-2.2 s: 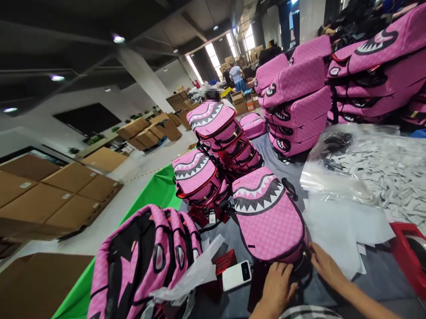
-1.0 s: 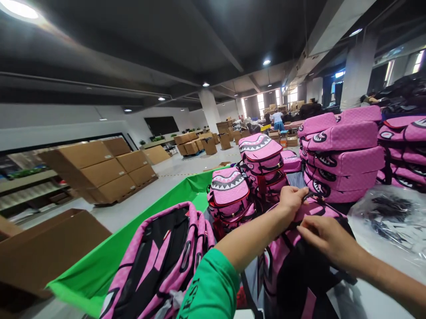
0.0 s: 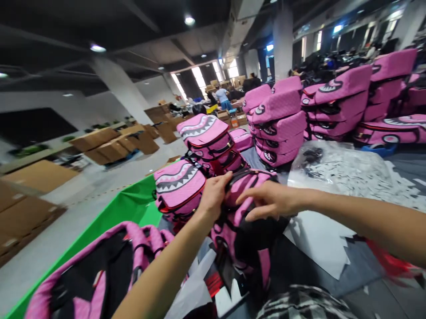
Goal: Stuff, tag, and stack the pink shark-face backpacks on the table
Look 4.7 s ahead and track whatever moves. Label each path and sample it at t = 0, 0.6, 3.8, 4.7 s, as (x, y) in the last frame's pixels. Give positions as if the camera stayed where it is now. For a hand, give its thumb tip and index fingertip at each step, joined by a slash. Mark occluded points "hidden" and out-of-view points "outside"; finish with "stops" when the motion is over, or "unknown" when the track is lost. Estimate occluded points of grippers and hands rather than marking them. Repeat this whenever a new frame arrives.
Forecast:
pink shark-face backpack: (252, 222) (232, 220) (180, 241) (180, 241)
white tissue wrapping sheet: (321, 241) (321, 241) (232, 189) (238, 184)
left hand: (236, 169)/(227, 185) (218, 175)/(213, 189) (180, 179)/(177, 176) (210, 180)/(206, 184)
right hand: (247, 213)/(244, 205) (347, 256)/(345, 260) (217, 169)/(230, 172) (213, 168)/(227, 168)

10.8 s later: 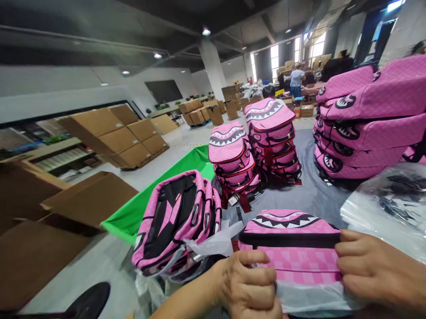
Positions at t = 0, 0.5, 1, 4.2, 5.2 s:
pink shark-face backpack: (293, 253) (294, 248) (298, 258) (306, 258) (299, 263)
white tissue wrapping sheet: (310, 298) (303, 280) (302, 248) (317, 216) (316, 227)
left hand: (292, 317)/(271, 306) (265, 289)/(258, 294) (317, 226)/(308, 234) (321, 175)/(329, 221) (333, 227)/(339, 230)

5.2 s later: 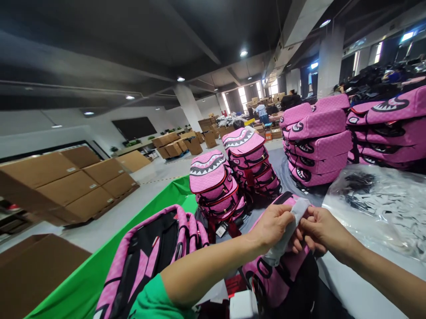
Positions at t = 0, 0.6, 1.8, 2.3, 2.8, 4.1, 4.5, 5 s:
pink shark-face backpack: (283, 261) (286, 254) (272, 231) (265, 233) (271, 226) (269, 216) stops
white tissue wrapping sheet: (290, 226) (282, 217) (267, 203) (249, 190) (252, 190) (257, 191) stops
left hand: (299, 220)/(305, 223) (283, 212)/(285, 210) (259, 248)/(259, 233) (246, 195)/(243, 196) (254, 183)/(253, 189) (265, 249)/(256, 236) (279, 285)/(286, 270) outside
right hand: (287, 219)/(293, 220) (300, 215)/(304, 230) unknown

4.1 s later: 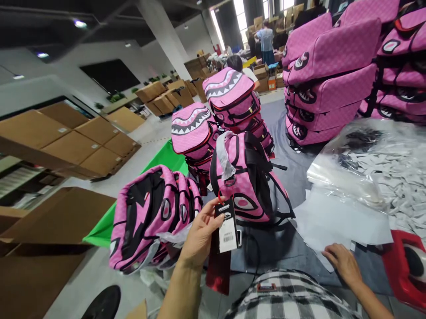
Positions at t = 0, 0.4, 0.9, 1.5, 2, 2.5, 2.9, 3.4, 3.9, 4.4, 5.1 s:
pink shark-face backpack: (245, 180) (245, 180) (245, 180) (245, 180) (245, 180) (245, 180) (245, 180) (245, 180) (241, 183) (231, 187) (222, 185)
white tissue wrapping sheet: (323, 244) (326, 245) (324, 244) (329, 248) (326, 246) (317, 243) (323, 243) (299, 244) (271, 226) (247, 211) (250, 200)
left hand: (227, 212)/(224, 199) (240, 240)/(244, 231) (296, 268)/(299, 266) (322, 257)/(324, 249) (311, 252)/(316, 247) (305, 254)/(306, 254) (309, 258)/(315, 229) (291, 237)/(293, 241) (233, 195)/(231, 198) (236, 205)/(243, 201) (231, 187)/(226, 180)
right hand: (322, 249)/(325, 253) (333, 264)/(338, 274) (333, 261)/(323, 254) (331, 222)/(333, 214) (347, 213)/(341, 208) (319, 238)/(320, 245) (320, 239)/(326, 245) (310, 223)/(313, 227) (271, 214)/(275, 216) (233, 179)/(244, 178) (235, 178)/(246, 176)

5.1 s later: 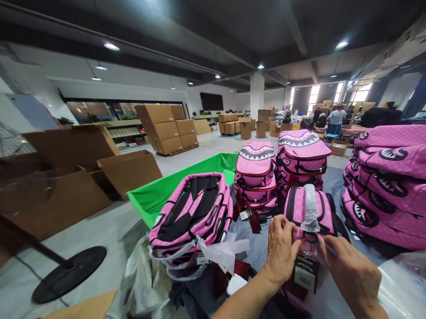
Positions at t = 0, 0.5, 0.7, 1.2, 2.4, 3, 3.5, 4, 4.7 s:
pink shark-face backpack: (308, 239) (310, 242) (310, 242) (310, 242) (310, 242) (310, 242) (310, 242) (310, 242) (324, 249)
white tissue wrapping sheet: (325, 275) (315, 273) (320, 274) (321, 261) (316, 266) (318, 265) (314, 258) (320, 256) (315, 277)
left hand: (297, 240)/(298, 232) (288, 226)/(287, 227) (291, 228)/(290, 229) (298, 221)/(299, 222) (295, 227)/(297, 231) (307, 230)/(306, 234) (294, 223)/(294, 227) unknown
right hand: (319, 238)/(324, 242) (325, 239)/(332, 252) (320, 234)/(333, 251) (318, 225)/(332, 240) (318, 229)/(308, 235) (308, 220)/(303, 219) (317, 227)/(312, 232) (322, 229)/(311, 230) (348, 307)/(338, 287)

